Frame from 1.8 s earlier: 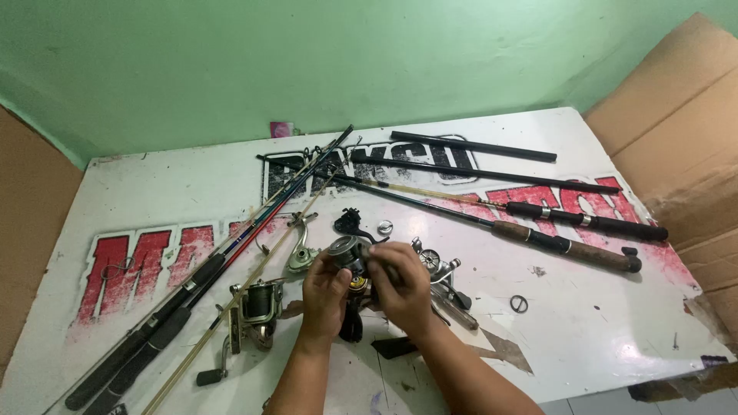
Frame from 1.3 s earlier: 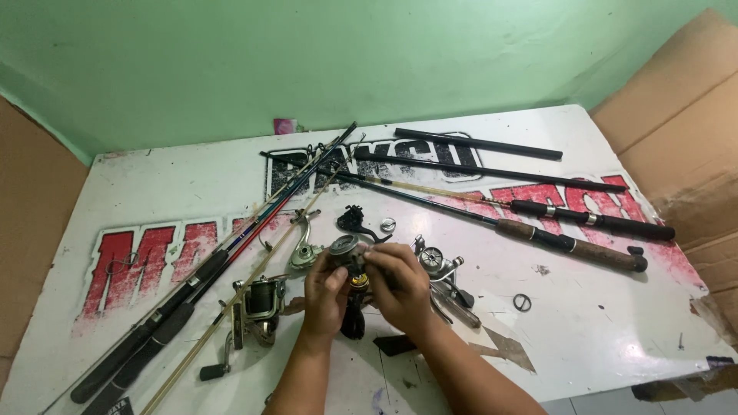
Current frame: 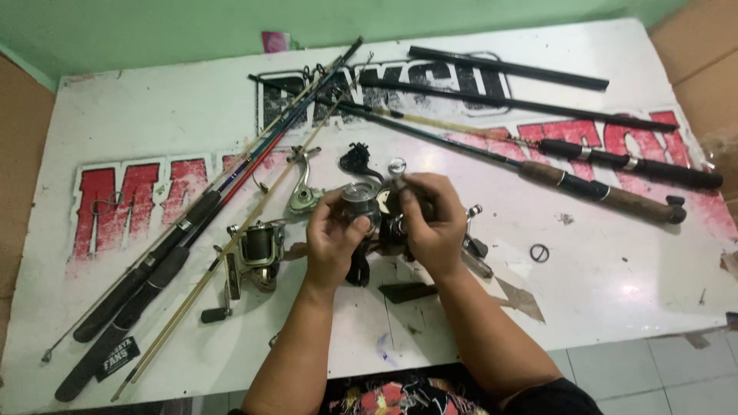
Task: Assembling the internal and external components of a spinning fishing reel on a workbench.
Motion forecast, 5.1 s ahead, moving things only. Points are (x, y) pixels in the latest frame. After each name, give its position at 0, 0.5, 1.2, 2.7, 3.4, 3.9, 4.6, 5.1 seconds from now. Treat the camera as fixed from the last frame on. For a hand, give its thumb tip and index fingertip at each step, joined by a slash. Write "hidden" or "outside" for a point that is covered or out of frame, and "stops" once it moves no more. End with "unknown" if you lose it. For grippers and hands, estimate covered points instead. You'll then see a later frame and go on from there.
dark folded piece of sandpaper: (406, 199) (404, 230) (406, 220) (402, 236) (409, 227) (409, 238) (407, 223) (398, 214)
left hand: (365, 219)/(354, 196) (371, 228)/(359, 198) (365, 227)/(357, 193) (370, 231)/(366, 196) (346, 223)/(351, 193) (369, 222)/(371, 196) (342, 216)/(356, 191) (354, 225)/(358, 194)
right hand: (406, 191)/(406, 181) (383, 219)/(377, 208) (390, 213)/(386, 205) (384, 223)/(380, 213) (392, 214)/(385, 209) (384, 225)/(378, 219) (395, 209)/(385, 199) (393, 196)/(385, 184)

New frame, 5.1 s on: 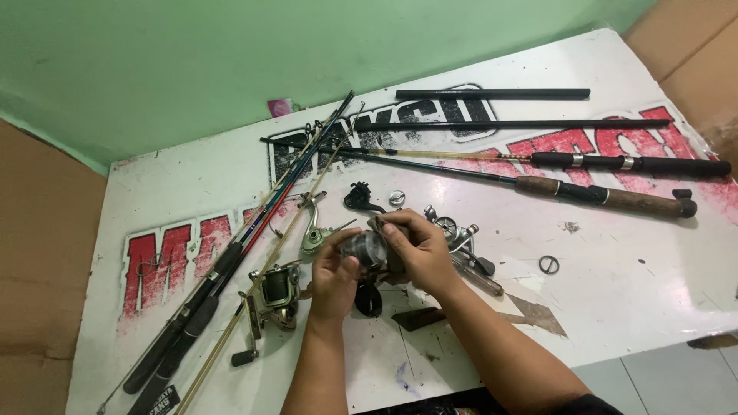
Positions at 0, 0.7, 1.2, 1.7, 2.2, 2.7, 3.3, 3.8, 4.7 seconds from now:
dark folded piece of sandpaper: (393, 246) (399, 263) (390, 249) (381, 244) (392, 244) (392, 245) (392, 248) (399, 250) (400, 255)
left hand: (356, 260)/(357, 232) (369, 253)/(368, 230) (339, 250)/(351, 226) (349, 254)/(349, 227) (358, 257)/(358, 230) (344, 254)/(346, 229) (351, 256)/(343, 227) (370, 259)/(352, 231) (361, 257)/(345, 233)
right hand: (386, 229)/(378, 220) (376, 252)/(369, 246) (391, 232)/(382, 225) (379, 237)/(372, 229) (384, 235)/(377, 227) (369, 263)/(362, 258) (383, 236)/(381, 227) (383, 240)/(379, 232) (381, 247)/(375, 237)

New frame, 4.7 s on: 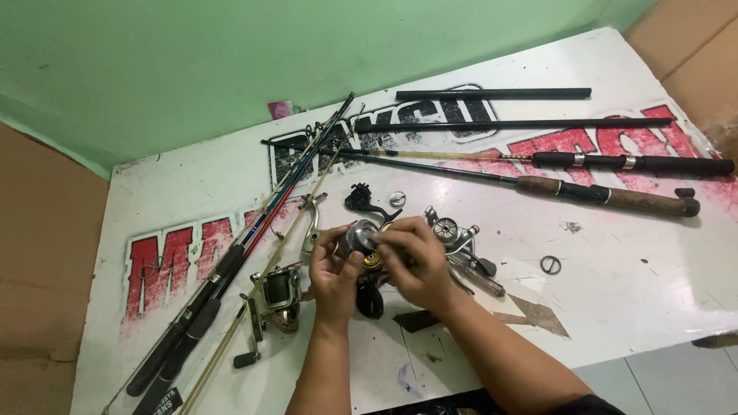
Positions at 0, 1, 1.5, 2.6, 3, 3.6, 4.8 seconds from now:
gray metal reel spool: (360, 239) (365, 241) (375, 251) (377, 253) (332, 250) (313, 241) (332, 246)
dark folded piece of sandpaper: (399, 254) (402, 254) (405, 243) (406, 245) (413, 256) (442, 247) (430, 262)
left hand: (361, 255)/(345, 232) (373, 261)/(352, 232) (379, 262)/(369, 231) (385, 269)/(364, 237) (332, 265)/(315, 237) (328, 246)/(311, 235) (351, 252)/(331, 226)
right hand: (381, 246)/(375, 236) (382, 243)/(378, 235) (391, 235)/(385, 228) (395, 233)/(387, 227) (421, 225)/(417, 218) (435, 225)/(431, 210) (415, 270)/(411, 241)

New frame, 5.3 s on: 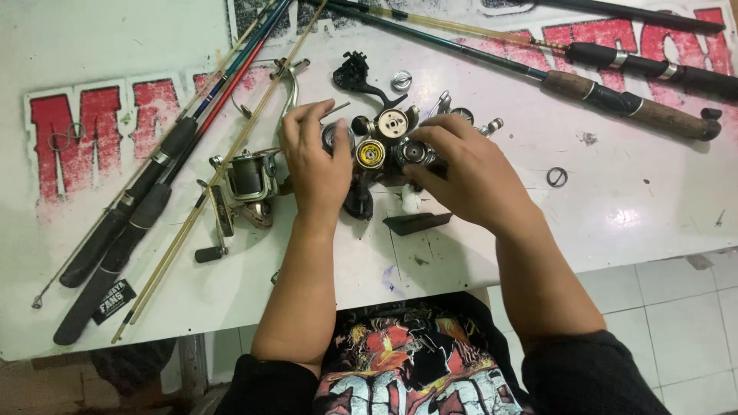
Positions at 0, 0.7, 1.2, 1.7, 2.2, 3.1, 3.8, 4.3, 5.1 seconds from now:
gray metal reel spool: (337, 139) (378, 144) (378, 144) (378, 144) hidden hidden hidden hidden hidden
silver reel body with shaft: (289, 106) (308, 92) (326, 111) (388, 115) (422, 114) (380, 121) (360, 120) (374, 131) (375, 144)
dark folded piece of sandpaper: (434, 169) (434, 165) (445, 153) (447, 156) (452, 146) (449, 128) (506, 94) (423, 144) (430, 148)
left hand: (340, 125)/(332, 105) (323, 136)/(333, 114) (328, 139)/(333, 101) (379, 136)/(367, 69) (398, 130)/(393, 88) (353, 136)/(365, 97) (347, 134)/(340, 90) (372, 155)/(351, 107) (366, 153)/(363, 121)
right hand: (412, 171)/(412, 136) (409, 151)/(404, 144) (419, 140)/(417, 135) (404, 158)/(421, 101) (417, 139)/(446, 86) (442, 120)/(463, 98) (517, 70)/(528, 48) (407, 119)/(406, 111) (415, 121)/(405, 119)

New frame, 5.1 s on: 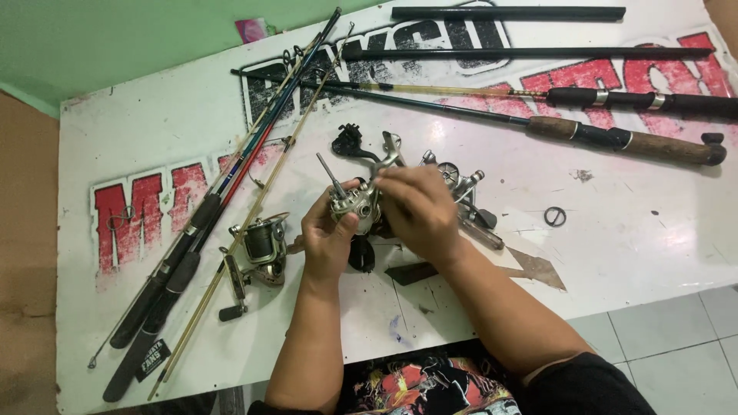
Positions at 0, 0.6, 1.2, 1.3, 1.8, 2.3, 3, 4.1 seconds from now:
silver reel body with shaft: (359, 205) (363, 205) (359, 200) (353, 198) (352, 208) (358, 194) (357, 190) (356, 186)
left hand: (351, 213)/(349, 186) (373, 227)/(353, 190) (366, 218)/(358, 187) (362, 213)/(355, 185) (363, 223)/(350, 191) (363, 211)/(349, 180) (350, 207)/(345, 171) (358, 207)/(344, 171)
right hand: (383, 186)/(371, 186) (387, 183)/(376, 185) (390, 182)/(378, 182) (379, 193)/(369, 191) (397, 176)/(385, 175) (377, 195)/(367, 194) (378, 188)/(370, 185) (374, 191)/(363, 184)

